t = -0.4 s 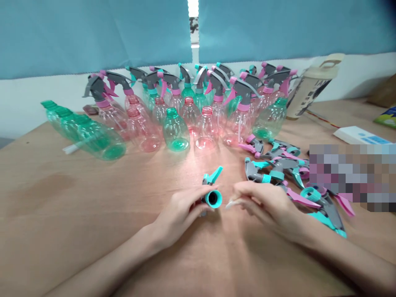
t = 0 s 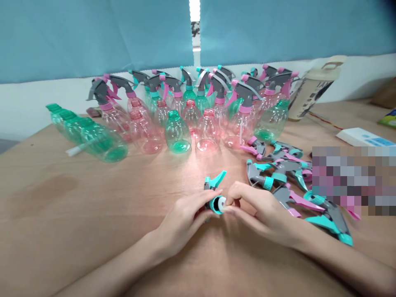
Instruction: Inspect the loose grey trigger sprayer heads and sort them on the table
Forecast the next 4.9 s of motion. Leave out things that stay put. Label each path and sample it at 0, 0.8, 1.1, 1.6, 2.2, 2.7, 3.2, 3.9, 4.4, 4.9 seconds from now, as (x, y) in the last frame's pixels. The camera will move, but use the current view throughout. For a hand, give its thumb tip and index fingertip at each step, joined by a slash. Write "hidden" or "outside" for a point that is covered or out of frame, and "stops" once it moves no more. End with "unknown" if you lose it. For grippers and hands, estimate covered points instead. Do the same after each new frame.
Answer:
grey sprayer head with teal trigger: (213, 193) (215, 194) (214, 194) (214, 193) (213, 192) (211, 192) (213, 191) (214, 189) (212, 190) (164, 192)
grey sprayer head with pink trigger: (286, 197) (286, 197) (286, 197) (286, 197) (286, 197) (286, 197) (286, 197) (286, 197) (286, 197) (293, 201)
small white gasket: (222, 203) (219, 205) (219, 203) (220, 201) (217, 204) (218, 205) (218, 203) (220, 203) (217, 207) (169, 203)
left hand: (213, 212)/(223, 195) (216, 214)/(225, 197) (215, 213)/(224, 195) (212, 211)/(221, 191) (214, 213)/(223, 196) (216, 213)/(225, 197) (217, 213)/(226, 194) (216, 209)/(226, 187) (214, 211)/(222, 189) (168, 212)/(176, 195)
right hand: (227, 212)/(227, 212) (225, 208)/(221, 209) (229, 201)/(220, 200) (232, 210)/(226, 201) (230, 209)/(221, 193) (226, 209)/(219, 197) (228, 207)/(222, 198) (228, 206)/(222, 208) (226, 208)/(216, 208) (213, 205)/(207, 196)

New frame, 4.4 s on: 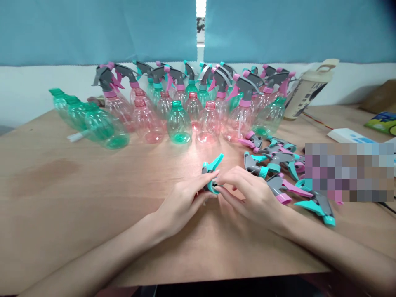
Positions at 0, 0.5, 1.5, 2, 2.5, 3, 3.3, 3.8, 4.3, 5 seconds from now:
grey sprayer head with teal trigger: (210, 175) (165, 176) (160, 172) stops
grey sprayer head with pink trigger: (278, 186) (279, 185) (279, 184) (281, 189) (222, 179) (210, 178) (204, 175) (205, 176) (204, 176) (209, 180)
small white gasket: (215, 186) (170, 185) hidden hidden hidden hidden hidden hidden hidden hidden
small white gasket: hidden hidden hidden hidden (229, 185) (215, 181) (209, 178) (211, 179) (209, 179) (214, 184)
left hand: (212, 192)/(220, 173) (169, 193)/(177, 178) (269, 174)/(273, 171) (276, 195)/(289, 198) (229, 190)/(234, 182) (215, 188)/(218, 179) (211, 185)/(214, 176) (212, 187)/(214, 175) (212, 185)/(213, 175) (213, 191)/(220, 181)
right hand: (223, 188)/(215, 187) (212, 186)/(206, 177) (293, 183)/(289, 177) (300, 191)/(293, 186) (258, 186)/(253, 183) (224, 195)/(235, 194) (219, 194)/(226, 193) (221, 181)/(211, 183) (224, 183)/(213, 185) (224, 185)/(213, 188)

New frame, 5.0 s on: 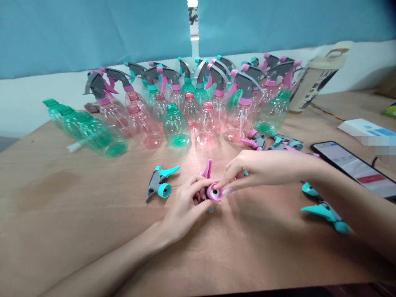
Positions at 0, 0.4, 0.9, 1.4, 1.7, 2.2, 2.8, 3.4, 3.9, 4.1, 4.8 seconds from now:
grey sprayer head with pink trigger: (210, 188) (210, 188) (215, 190) (218, 191) (218, 192) (220, 198) (213, 184) (211, 182) (211, 184) (211, 186) (214, 191)
small white gasket: (215, 192) (215, 192) (219, 195) (221, 195) (222, 197) (225, 184) (229, 167) (225, 168) (222, 182) (222, 186) (220, 192)
left hand: (215, 199)/(221, 188) (216, 199)/(222, 189) (218, 202)/(222, 206) (219, 202)/(222, 209) (221, 204)/(224, 208) (223, 206)/(225, 211) (215, 194)/(219, 186) (215, 193)/(218, 183) (215, 194)/(216, 190) (215, 196)/(217, 190) (219, 203)/(216, 188)
right hand: (225, 197)/(214, 198) (224, 197)/(215, 200) (222, 194)/(212, 201) (221, 195)/(218, 203) (225, 198)/(228, 205) (228, 196)/(232, 206) (236, 166)/(237, 171) (226, 172)/(210, 164) (223, 178)/(213, 182) (221, 185)/(218, 182) (218, 183)/(216, 182)

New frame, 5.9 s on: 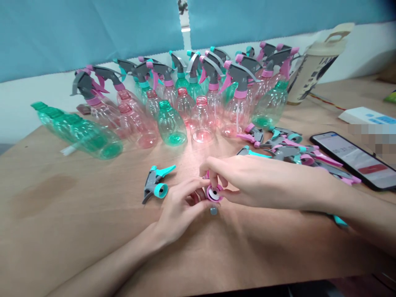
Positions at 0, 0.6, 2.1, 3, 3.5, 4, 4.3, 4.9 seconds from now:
grey sprayer head with pink trigger: (211, 191) (211, 192) (206, 183) (146, 214) (169, 194) (165, 182) stops
grey sprayer head with teal trigger: (249, 153) (249, 153) (249, 153) (249, 153) (249, 153) (249, 153) (257, 154) (240, 181)
small white gasket: (214, 193) hidden hidden (153, 233) hidden hidden hidden hidden
left hand: (216, 203)/(216, 190) (215, 199)/(216, 192) (212, 192)/(212, 195) (149, 238)/(161, 216) (172, 207)/(180, 199) (224, 197)/(236, 188) (250, 172)/(264, 165) (226, 188)/(232, 173)
right hand: (226, 191)/(217, 189) (218, 192)/(214, 186) (216, 184)/(215, 189) (224, 193)/(222, 182) (232, 204)/(226, 186) (267, 175)/(266, 161) (274, 167)/(284, 157) (249, 185)/(252, 173)

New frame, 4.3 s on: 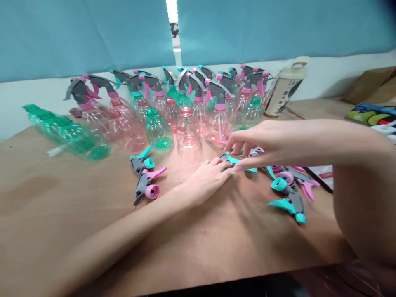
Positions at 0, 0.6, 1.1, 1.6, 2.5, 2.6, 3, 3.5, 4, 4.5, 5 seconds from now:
grey sprayer head with teal trigger: (140, 162) (140, 162) (126, 166) (140, 185) (139, 177) stops
grey sprayer head with pink trigger: (146, 183) (146, 183) (144, 187) (159, 172) stops
grey sprayer head with teal trigger: (229, 160) (208, 182) (200, 182) (200, 182) (208, 184) (200, 183) (190, 177) (189, 174) (191, 181) stops
left hand: (226, 176)/(238, 170) (200, 190)/(206, 176) (126, 170)/(134, 166) (135, 195)/(143, 185) (217, 200)/(219, 186) (210, 198)/(212, 184) (198, 191)/(200, 178) (196, 188)/(199, 177) (200, 195)/(203, 180) (203, 194)/(203, 178) (201, 193)/(203, 174)
right hand: (232, 170)/(246, 162) (219, 187)/(224, 177) (151, 243)/(136, 202) (149, 215)/(150, 179) (214, 176)/(214, 173) (213, 177)/(213, 176) (207, 193)/(202, 187) (204, 198)/(196, 185) (204, 205)/(197, 188) (205, 206)/(200, 184) (204, 203)/(203, 185)

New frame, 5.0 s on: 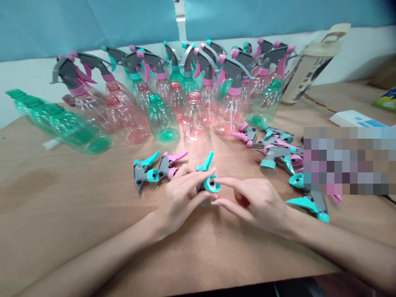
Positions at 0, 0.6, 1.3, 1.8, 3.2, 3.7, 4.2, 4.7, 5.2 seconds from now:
grey sprayer head with teal trigger: (207, 177) (212, 177) (213, 178) (216, 182) (210, 176) (215, 180) stops
small white gasket: (212, 184) (215, 185) (215, 186) (219, 191) (232, 174) (226, 191) (219, 191) stops
left hand: (215, 191)/(218, 171) (214, 192)/(224, 172) (215, 193)/(224, 173) (218, 199)/(227, 185) (213, 193)/(221, 175) (218, 197)/(222, 181) stops
right hand: (219, 203)/(217, 182) (222, 198)/(218, 185) (218, 206)/(217, 183) (219, 211)/(211, 187) (233, 181)/(231, 169) (227, 196)/(233, 196) (224, 194)/(218, 193) (229, 196)/(233, 180) (230, 198)/(223, 178)

